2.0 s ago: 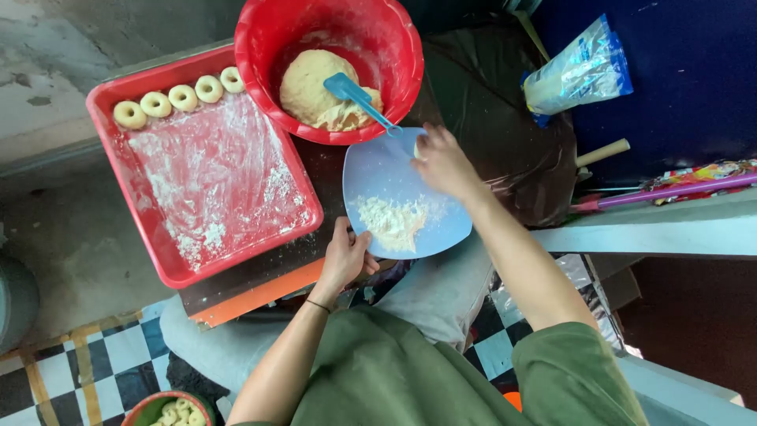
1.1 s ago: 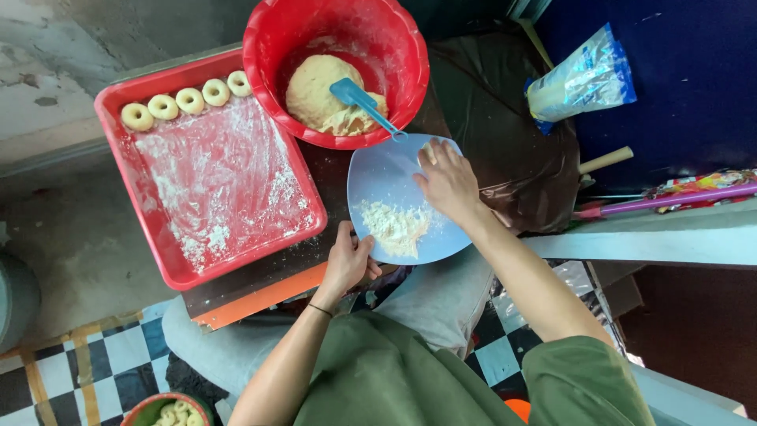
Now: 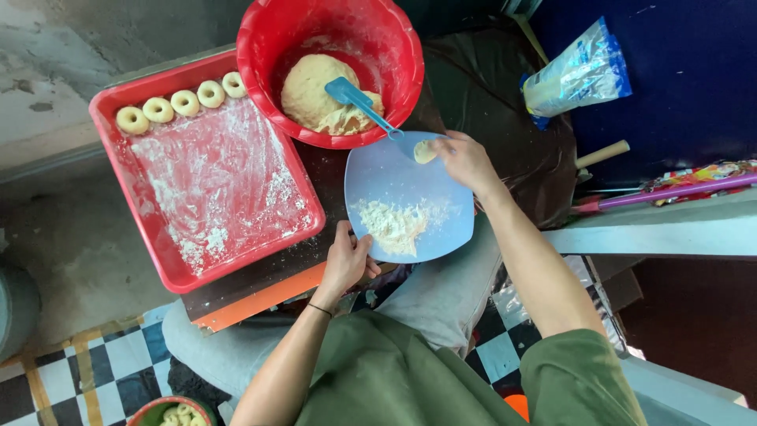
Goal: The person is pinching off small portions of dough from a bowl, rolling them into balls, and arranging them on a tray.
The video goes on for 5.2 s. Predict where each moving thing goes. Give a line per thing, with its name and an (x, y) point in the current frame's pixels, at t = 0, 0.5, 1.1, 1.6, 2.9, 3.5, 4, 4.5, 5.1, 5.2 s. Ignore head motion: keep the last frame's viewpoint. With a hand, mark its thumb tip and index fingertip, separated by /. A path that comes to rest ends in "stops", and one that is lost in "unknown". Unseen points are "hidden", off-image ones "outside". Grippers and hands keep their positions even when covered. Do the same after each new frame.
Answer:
small pale dough ball: (425, 151) (426, 153) (442, 150) (434, 195) (426, 155) (427, 149) (430, 150) (427, 152) (427, 158) (424, 161)
left hand: (370, 236)/(356, 224) (369, 235)/(355, 224) (368, 240)/(359, 231) (421, 211)/(417, 189) (375, 242)/(368, 237) (374, 240)/(359, 230) (374, 238)/(367, 234) (376, 239)/(367, 233) (369, 242)/(360, 236) (368, 243)/(359, 237)
right hand: (433, 152)/(439, 131) (431, 157)/(430, 142) (459, 143)/(451, 134) (447, 197)/(446, 175) (425, 169)/(435, 141) (423, 178)/(430, 150) (420, 188)/(424, 159) (430, 152)/(434, 139) (426, 185)/(418, 172) (430, 182)/(422, 171)

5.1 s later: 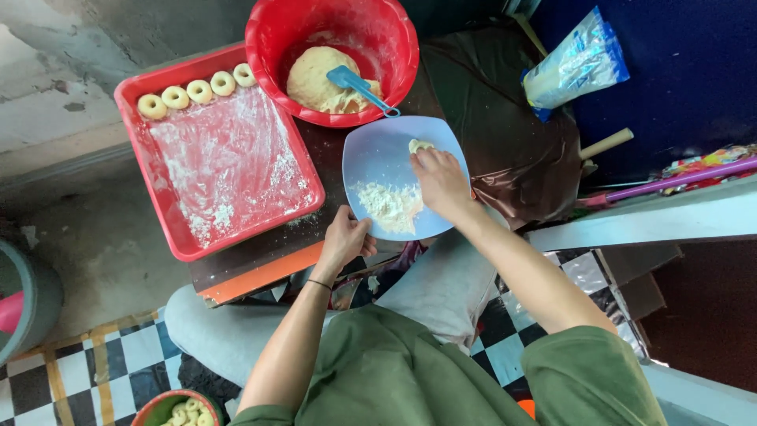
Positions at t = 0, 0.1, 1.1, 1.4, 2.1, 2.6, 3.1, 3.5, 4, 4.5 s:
small pale dough ball: (420, 147) (417, 150) (425, 147) (436, 144) (427, 150) (424, 171) (428, 166) (410, 188) (414, 177) (418, 173)
left hand: (366, 221)/(358, 218) (365, 222)/(358, 219) (426, 149)/(417, 149) (428, 147)/(427, 146) (436, 162)/(425, 149) (410, 176)/(403, 164) (414, 181)/(418, 166) (412, 193)/(421, 173) (417, 177)/(416, 177) (413, 179)/(411, 178)
right hand: (420, 173)/(412, 160) (424, 169)/(415, 160) (436, 147)/(439, 142) (448, 146)/(448, 145) (447, 162)/(441, 152) (439, 182)/(442, 170) (432, 182)/(436, 172) (418, 196)/(419, 184) (421, 183)/(430, 176) (435, 168)/(436, 161)

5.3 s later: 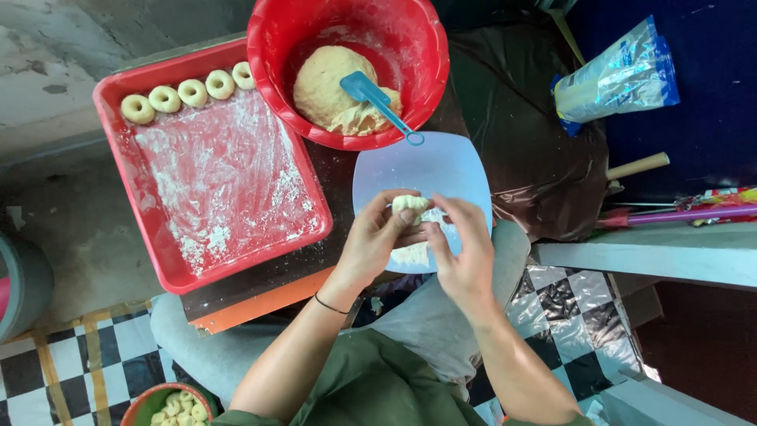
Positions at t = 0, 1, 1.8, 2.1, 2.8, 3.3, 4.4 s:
small pale dough ball: (409, 206) (383, 220) (309, 120) (317, 122) (373, 183) (414, 221) (409, 200)
tiny scrap of dough: hidden hidden (356, 146) (353, 120) hidden hidden hidden
left hand: (408, 207)/(418, 192) (396, 226)/(397, 206) (300, 110)/(310, 103) (304, 104)/(310, 97) (374, 183)/(381, 165) (413, 222)/(416, 216) (410, 208)/(411, 194)
right hand: (428, 224)/(429, 202) (402, 220)/(400, 208) (355, 139)/(356, 134) (357, 108)/(357, 101) (382, 190)/(388, 173) (425, 226)/(429, 212) (428, 232)/(413, 217)

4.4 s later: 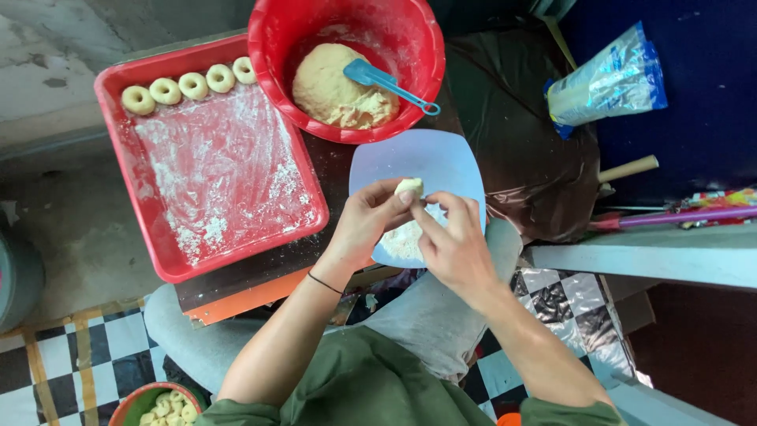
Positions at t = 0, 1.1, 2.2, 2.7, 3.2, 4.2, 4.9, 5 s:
small pale dough ball: (409, 188) (431, 207) (434, 205) (427, 201) (429, 185) (424, 195) (422, 208) (421, 212)
left hand: (410, 195)/(411, 183) (416, 212)/(414, 203) (430, 216)/(423, 183) (421, 206)/(410, 184) (421, 196)/(416, 188) (417, 202)/(417, 171) (418, 200)/(425, 191) (418, 202)/(430, 197)
right hand: (428, 219)/(413, 204) (455, 198)/(451, 192) (446, 210)/(449, 198) (441, 205)/(446, 195) (439, 195)/(447, 188) (436, 199)/(438, 187) (434, 216)/(436, 192) (434, 217)/(433, 204)

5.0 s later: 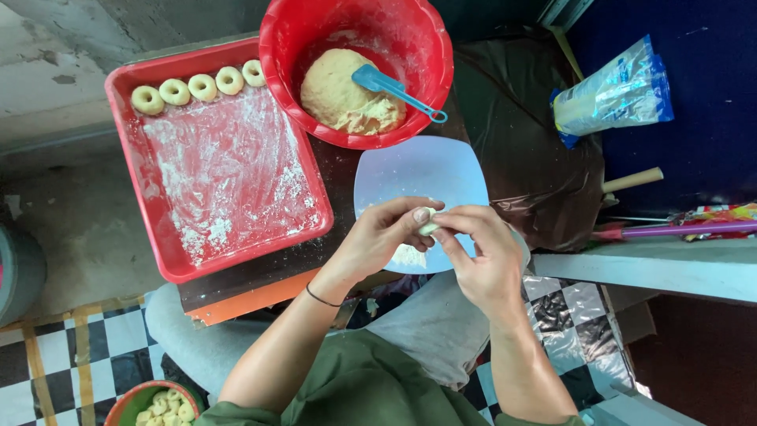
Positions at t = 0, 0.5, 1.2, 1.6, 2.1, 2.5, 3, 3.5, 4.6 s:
small pale dough ball: (427, 221) (431, 218) (425, 215) (414, 213) (402, 221) hidden hidden hidden (408, 211)
left hand: (425, 211)/(436, 206) (431, 219)/(437, 199) (426, 218)/(434, 197) (416, 208)/(431, 208) (403, 200)/(418, 189) (412, 196)/(451, 177) (397, 198)/(441, 174) (417, 212)/(459, 206) (408, 210)/(423, 188)
right hand: (440, 227)/(439, 214) (442, 224)/(441, 216) (441, 224)/(442, 212) (444, 220)/(444, 206) (463, 217)/(457, 200) (386, 264)/(399, 177) (403, 267)/(418, 190) (400, 270)/(408, 198) (426, 215)/(436, 181)

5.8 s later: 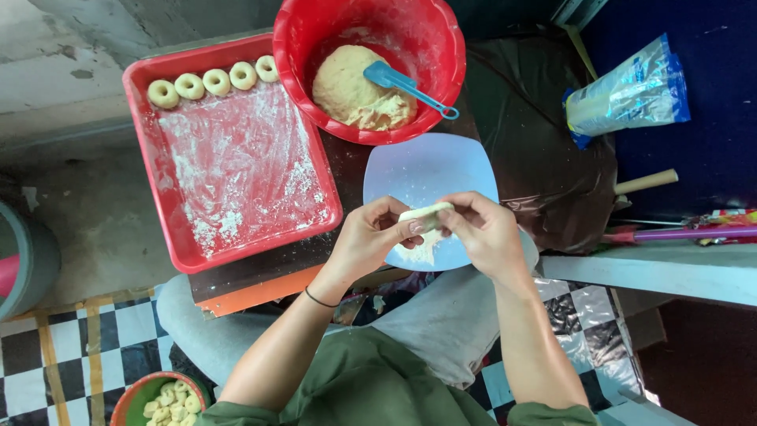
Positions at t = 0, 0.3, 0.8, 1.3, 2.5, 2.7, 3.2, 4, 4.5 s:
left hand: (421, 224)/(417, 222) (417, 224)/(415, 218) (420, 218)/(420, 201) (422, 215)/(415, 206) (428, 220)/(421, 207) (428, 221)/(421, 206) (422, 222)/(412, 209) (421, 224)/(416, 205) (420, 227)/(418, 211)
right hand: (441, 213)/(440, 205) (439, 200)/(440, 187) (427, 219)/(432, 204) (435, 217)/(431, 211) (448, 221)/(446, 211) (440, 229)/(439, 209) (430, 228)/(430, 214) (434, 227)/(436, 209) (429, 230)/(434, 212)

